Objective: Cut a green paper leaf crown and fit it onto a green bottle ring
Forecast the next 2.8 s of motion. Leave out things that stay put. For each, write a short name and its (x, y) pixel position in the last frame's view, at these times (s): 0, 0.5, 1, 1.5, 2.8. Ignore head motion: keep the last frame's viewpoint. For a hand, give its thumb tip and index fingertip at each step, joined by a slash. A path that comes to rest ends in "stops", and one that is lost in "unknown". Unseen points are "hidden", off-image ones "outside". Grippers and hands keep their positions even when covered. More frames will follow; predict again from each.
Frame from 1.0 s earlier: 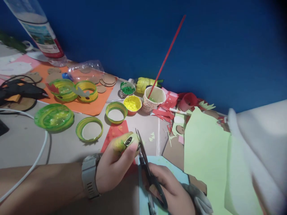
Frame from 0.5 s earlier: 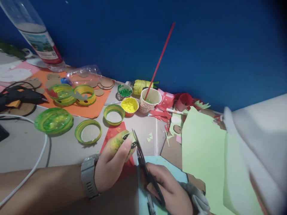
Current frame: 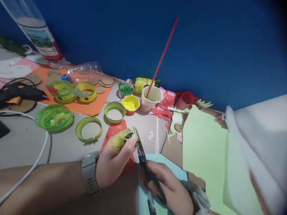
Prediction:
left hand: (134, 138)/(134, 148) (137, 139)/(131, 156) (136, 140)/(130, 157) stops

